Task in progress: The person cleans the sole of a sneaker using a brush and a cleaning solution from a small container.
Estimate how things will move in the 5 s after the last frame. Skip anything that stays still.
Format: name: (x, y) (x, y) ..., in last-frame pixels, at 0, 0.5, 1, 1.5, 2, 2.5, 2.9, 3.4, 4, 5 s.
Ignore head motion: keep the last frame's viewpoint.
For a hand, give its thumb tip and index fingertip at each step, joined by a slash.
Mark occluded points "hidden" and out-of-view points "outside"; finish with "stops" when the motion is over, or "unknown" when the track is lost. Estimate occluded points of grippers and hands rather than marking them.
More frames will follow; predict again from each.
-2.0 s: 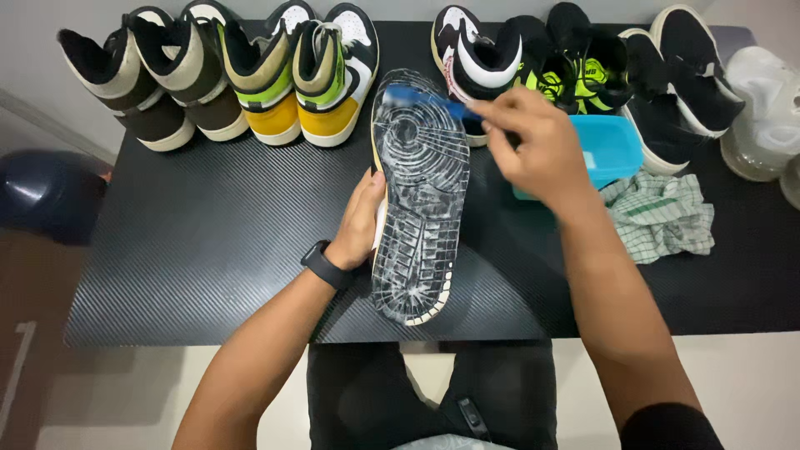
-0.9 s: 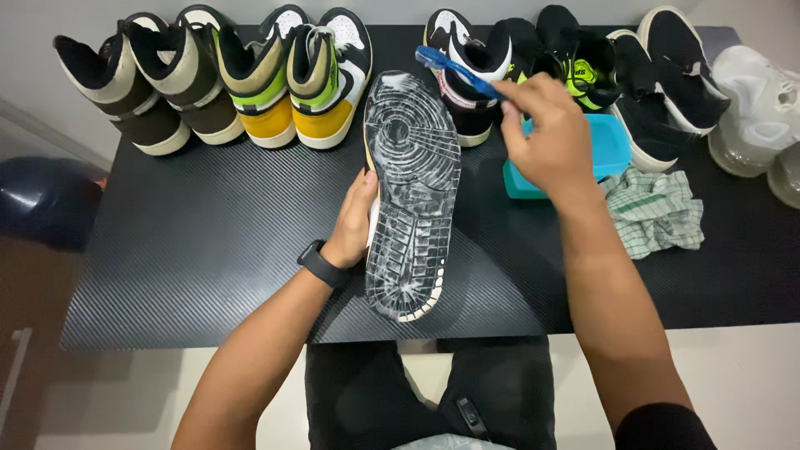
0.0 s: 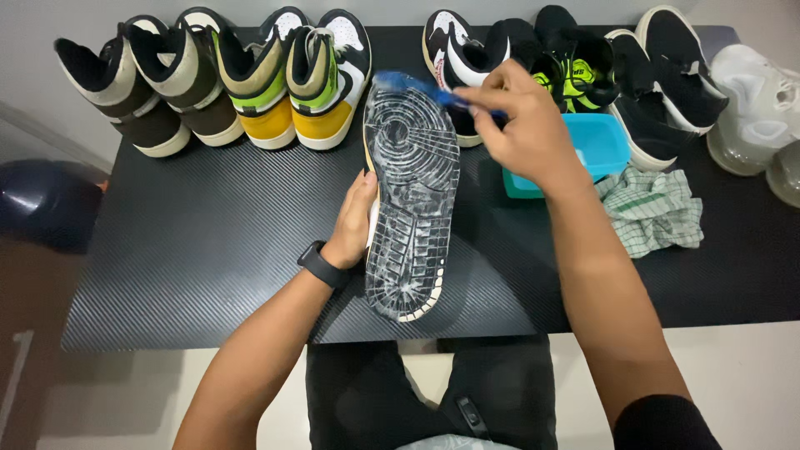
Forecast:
sneaker with soapy black sole: (411, 198) (410, 196) (396, 188) (409, 193) (387, 177) (393, 180) (391, 179) (398, 182) stops
blue toothbrush: (442, 98) (468, 100) (479, 126) (449, 131) (449, 146) (473, 159) (480, 162) (459, 164) (441, 167) (430, 178)
left hand: (373, 179)/(403, 170) (370, 180)/(396, 169) (356, 163)/(396, 154) (372, 181)/(392, 161) (345, 156)/(382, 145) (354, 157)/(387, 150) (351, 160)/(385, 150) (358, 169)/(383, 154) (368, 157)/(371, 146) (356, 171)/(379, 157)
right hand: (474, 114)/(457, 95) (495, 123)/(482, 103) (506, 145)/(489, 131) (493, 155)/(468, 137) (483, 162)/(464, 146) (499, 146)/(509, 174) (504, 146)/(517, 174) (481, 155)/(485, 163) (478, 172)/(459, 162) (471, 183)/(448, 177)

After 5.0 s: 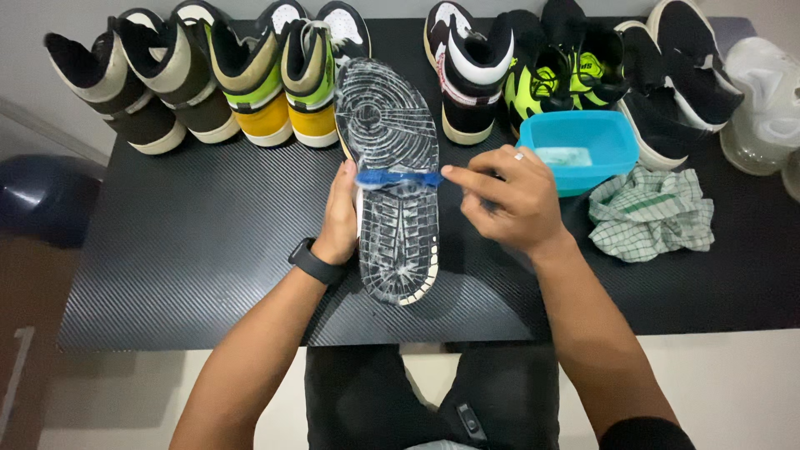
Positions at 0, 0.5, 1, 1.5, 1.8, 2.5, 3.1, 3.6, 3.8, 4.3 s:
blue toothbrush: (428, 179) (466, 178) (460, 154) (446, 154) (458, 135) (456, 155) (460, 148) (463, 146) (467, 133) (464, 142)
right hand: (471, 184)/(446, 178) (499, 165)/(506, 179) (480, 158)/(482, 143) (474, 166)/(460, 152) (489, 157)/(474, 140) (495, 164)/(479, 154) (496, 163)/(482, 152) (499, 162)/(482, 150) (502, 153)/(488, 143) (497, 159)/(481, 147)

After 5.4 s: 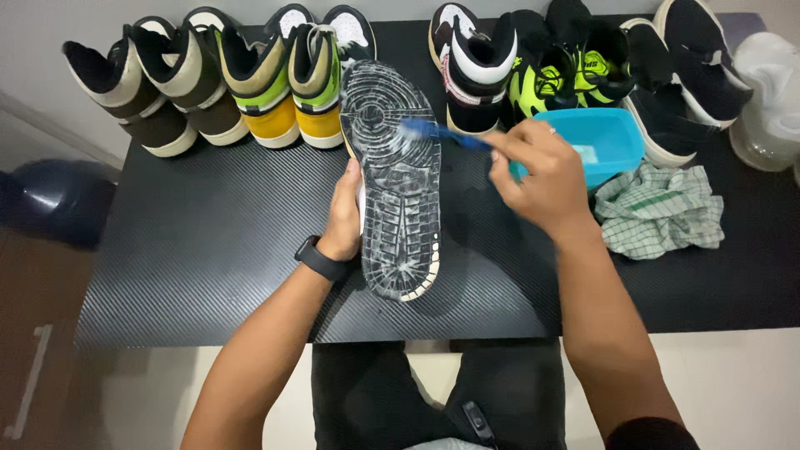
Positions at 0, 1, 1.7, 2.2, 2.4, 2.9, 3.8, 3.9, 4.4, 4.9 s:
sneaker with soapy black sole: (398, 181) (421, 207) (423, 208) (423, 209) (422, 209) (418, 206) (406, 189) (405, 188) (405, 188) (398, 184)
blue toothbrush: (466, 140) (465, 135) (464, 115) (460, 126) (460, 123) (476, 115) (470, 136) (476, 128) (477, 129) (473, 140)
left hand: (354, 161)/(396, 155) (388, 187)/(414, 197) (403, 184)/(428, 188) (407, 181)/(422, 178) (405, 181)/(431, 183) (387, 181)/(424, 190) (365, 170)/(403, 165) (364, 167)/(402, 162) (361, 165)/(399, 161) (352, 159)/(397, 152)
right hand: (500, 157)/(485, 146) (502, 150)/(482, 138) (503, 135)/(488, 125) (498, 141)/(481, 128) (498, 141)/(483, 131) (506, 136)/(495, 125) (504, 150)/(490, 143) (509, 147)/(496, 138) (510, 148)/(497, 135) (505, 155)/(493, 146)

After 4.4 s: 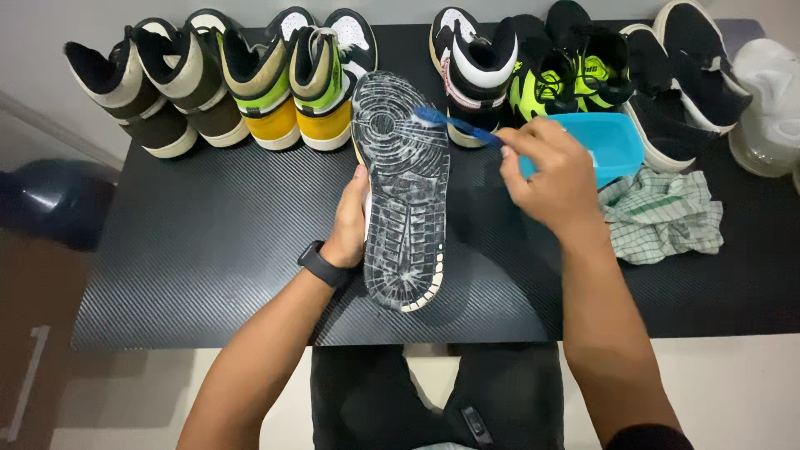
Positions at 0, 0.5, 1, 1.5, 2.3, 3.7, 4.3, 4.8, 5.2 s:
sneaker with soapy black sole: (405, 191) (398, 187) (393, 186) (391, 183) (405, 192) stops
blue toothbrush: (478, 132) (474, 143) (480, 155) (477, 147) (467, 143) (464, 150) (476, 137) (461, 155) (465, 146)
left hand: (362, 168)/(400, 164) (353, 161)/(398, 155) (347, 156)/(391, 148) (345, 157)/(388, 149) (363, 173)/(401, 171) (362, 171)/(403, 166) (361, 166)/(401, 161) (354, 166)/(395, 154) (357, 167)/(399, 154)
right hand: (511, 152)/(498, 139) (506, 159)/(494, 150) (511, 168)/(498, 158) (514, 151)/(494, 142) (501, 161)/(483, 147) (500, 165)/(483, 152) (507, 154)/(494, 142) (499, 169)/(473, 160) (507, 166)/(481, 149)

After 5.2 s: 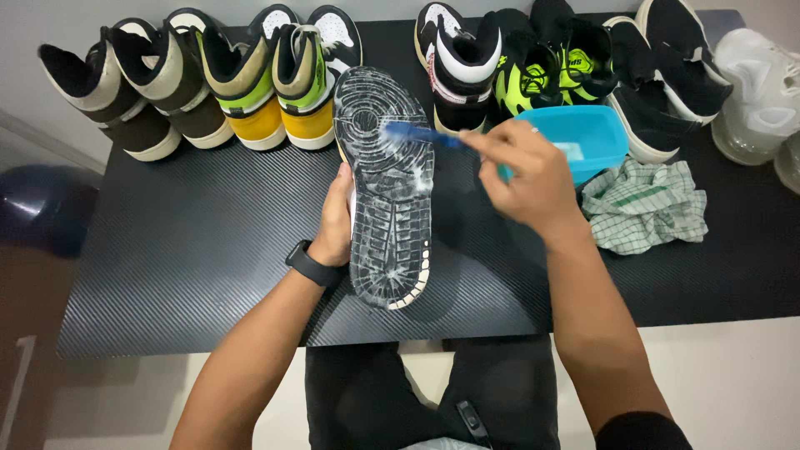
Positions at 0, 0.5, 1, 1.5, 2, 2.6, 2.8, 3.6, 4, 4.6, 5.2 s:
sneaker with soapy black sole: (389, 188) (390, 188) (392, 189) (399, 197) (414, 213) (418, 220) (417, 220) (398, 210) (384, 199) (375, 183) (378, 180)
blue toothbrush: (450, 141) (462, 129) (448, 146) (454, 129) (462, 119) (454, 131) (449, 145) (476, 117) (476, 116) (462, 139) (457, 165)
left hand: (342, 165)/(384, 151) (344, 164)/(385, 151) (350, 165)/(392, 159) (361, 177)/(400, 179) (388, 190)/(410, 191) (378, 200)/(393, 194) (395, 194)/(413, 188) (362, 181)/(401, 184) (336, 168)/(374, 162) (323, 155)/(367, 145) (329, 156)/(372, 144)
right hand: (493, 160)/(466, 144) (498, 150)/(472, 134) (484, 161)/(458, 146) (494, 151)/(466, 133) (503, 146)/(478, 124) (500, 150)/(470, 132) (498, 155)/(464, 141) (516, 140)/(491, 122) (516, 137)/(490, 122) (497, 155)/(476, 142) (492, 171)/(470, 165)

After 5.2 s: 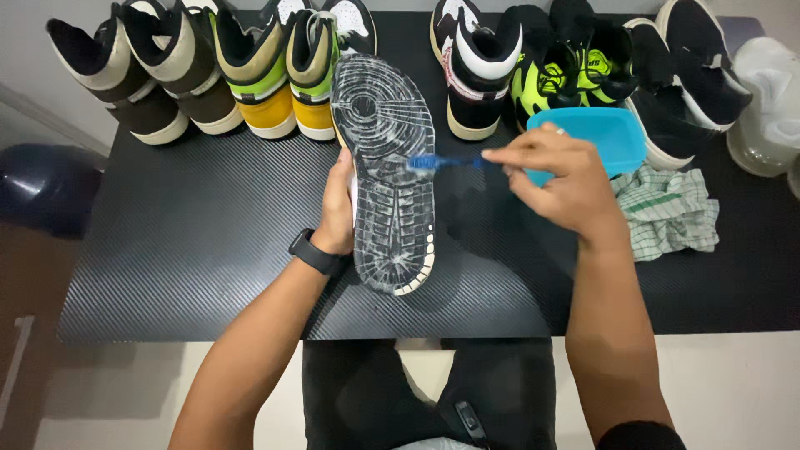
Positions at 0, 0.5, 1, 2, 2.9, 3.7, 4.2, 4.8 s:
blue toothbrush: (474, 162) (463, 164) (451, 177) (462, 160) (470, 148) (472, 173) (476, 177) (465, 178)
left hand: (343, 147)/(387, 137) (359, 154)/(383, 134) (358, 161)/(394, 157) (362, 161)/(400, 152) (354, 155)/(394, 149) (343, 146)/(385, 133) (337, 142)/(377, 129) (341, 145)/(380, 135)
right hand: (509, 171)/(488, 163) (498, 172)/(477, 167) (487, 179)/(467, 174) (498, 169)/(476, 161) (506, 159)/(484, 148) (500, 176)/(487, 171) (503, 177)/(490, 172) (492, 182)/(483, 179)

